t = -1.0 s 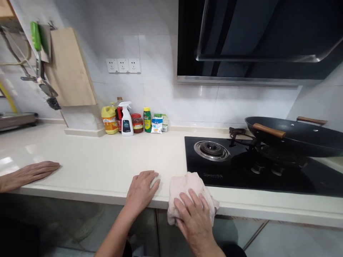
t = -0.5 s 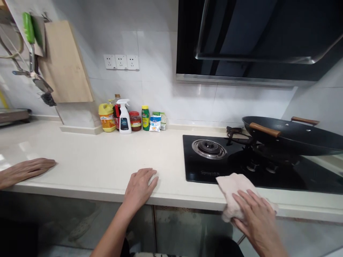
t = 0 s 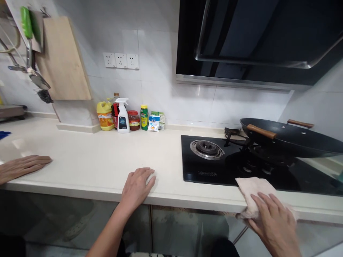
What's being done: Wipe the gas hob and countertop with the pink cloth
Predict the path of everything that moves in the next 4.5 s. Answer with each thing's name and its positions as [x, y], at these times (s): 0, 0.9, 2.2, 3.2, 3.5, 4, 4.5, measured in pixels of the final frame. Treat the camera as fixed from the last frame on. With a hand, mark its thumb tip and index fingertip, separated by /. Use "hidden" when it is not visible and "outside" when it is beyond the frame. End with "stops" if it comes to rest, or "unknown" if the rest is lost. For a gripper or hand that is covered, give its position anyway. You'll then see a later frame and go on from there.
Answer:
pink cloth: [262, 198] [229, 195] [207, 197] [167, 196] [166, 192] [173, 178] [176, 180]
left hand: [153, 177]/[154, 172] [153, 177]/[154, 173] [153, 176]/[154, 172] [153, 176]/[154, 172] [153, 176]/[154, 173] [153, 177]/[155, 173] [160, 176]/[162, 169]
right hand: [252, 212]/[251, 197] [219, 215]/[218, 197] [192, 206]/[192, 193] [158, 199]/[162, 190] [161, 181]/[167, 176] [169, 165]/[175, 161] [183, 175]/[182, 166]

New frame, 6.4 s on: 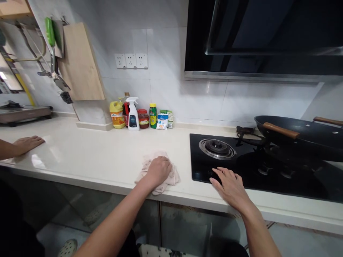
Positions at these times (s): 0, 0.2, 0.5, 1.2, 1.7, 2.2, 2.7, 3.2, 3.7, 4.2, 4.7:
pink cloth: [158, 173] [176, 181] [176, 183] [153, 169] [181, 178] [164, 185] [143, 182] [143, 179] [142, 179] [164, 160] [179, 141]
left hand: [173, 165]/[173, 170] [191, 174]/[189, 180] [188, 181]/[190, 176] [164, 163]/[162, 157] [195, 175]/[193, 165] [176, 182]/[174, 170] [154, 176]/[153, 167] [156, 173]/[155, 164] [154, 177]/[154, 165] [173, 157]/[171, 150] [184, 138]/[179, 134]

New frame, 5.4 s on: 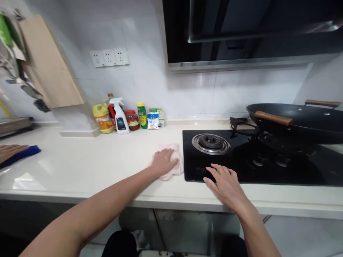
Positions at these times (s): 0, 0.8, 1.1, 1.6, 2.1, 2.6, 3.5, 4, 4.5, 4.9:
pink cloth: [169, 161] [172, 162] [176, 147] [179, 136] [177, 162] [174, 187] [180, 144] [188, 158] [189, 181] [190, 155]
left hand: [177, 159]/[174, 151] [182, 156]/[177, 149] [185, 143]/[184, 141] [184, 132]/[182, 131] [187, 158]/[185, 151] [188, 184]/[186, 170] [187, 136]/[188, 138] [200, 155]/[201, 155] [204, 191]/[201, 167] [197, 151]/[192, 145]
right hand: [207, 178]/[207, 170] [207, 178]/[207, 169] [205, 178]/[206, 169] [204, 175]/[206, 167] [207, 177]/[207, 169] [206, 178]/[206, 170] [205, 176]/[206, 168] [207, 177]/[206, 169] [238, 174]/[237, 168] [240, 176]/[240, 168]

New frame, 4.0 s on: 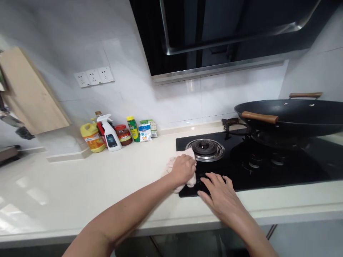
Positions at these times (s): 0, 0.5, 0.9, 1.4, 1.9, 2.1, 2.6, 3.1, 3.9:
pink cloth: [182, 170] [182, 198] [184, 166] [187, 140] [212, 135] [220, 138] [230, 153] [198, 170] [228, 184]
left hand: [194, 165]/[195, 165] [199, 210]/[194, 180] [190, 160]/[186, 155] [193, 138]/[190, 135] [217, 135]/[215, 133] [229, 139]/[226, 135] [246, 157]/[239, 148] [210, 176]/[206, 163] [250, 188]/[239, 173]
right hand: [202, 190]/[201, 180] [235, 182]/[234, 175] [237, 184]/[237, 174] [234, 184]/[233, 175] [235, 184]/[233, 175] [235, 182]/[233, 175] [238, 183]/[235, 177] [240, 185]/[235, 179] [249, 179]/[244, 169]

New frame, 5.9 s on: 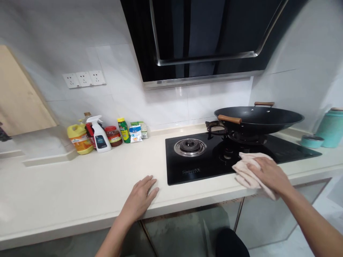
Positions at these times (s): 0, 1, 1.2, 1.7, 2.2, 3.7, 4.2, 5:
pink cloth: [255, 173] [239, 185] [219, 194] hidden hidden [187, 201] [152, 211] [167, 204]
left hand: [156, 189]/[157, 181] [157, 189]/[157, 182] [156, 190]/[156, 183] [157, 190]/[157, 182] [157, 190]/[157, 182] [156, 189]/[159, 184] [145, 185]/[151, 182] [121, 189]/[127, 184]
right hand: [248, 164]/[248, 163] [236, 190]/[245, 176] [216, 210]/[217, 194] unknown

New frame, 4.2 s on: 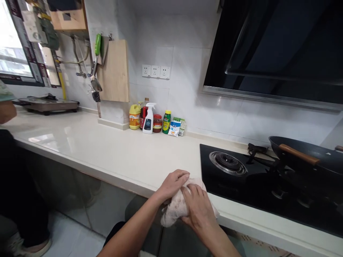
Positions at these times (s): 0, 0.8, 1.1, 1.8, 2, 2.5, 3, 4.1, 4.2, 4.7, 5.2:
pink cloth: [185, 201] [197, 203] [165, 194] [155, 194] [164, 183] [175, 182] [184, 183] [146, 170] [155, 174] [192, 192] [175, 185]
left hand: [187, 176]/[190, 176] [166, 169]/[168, 167] [164, 167]/[168, 166] [162, 164]/[166, 165] [160, 163]/[166, 164] [161, 162]/[166, 164] [179, 175]/[179, 164] [155, 169]/[149, 156] [164, 174]/[158, 160] [199, 197]/[197, 177] [175, 184]/[175, 169]
right hand: [184, 214]/[182, 191] [199, 220]/[193, 196] [162, 208]/[159, 186] [157, 193]/[160, 188] [166, 182]/[170, 171] [177, 170]/[182, 168] [216, 188]/[218, 182] [214, 193]/[217, 185] stops

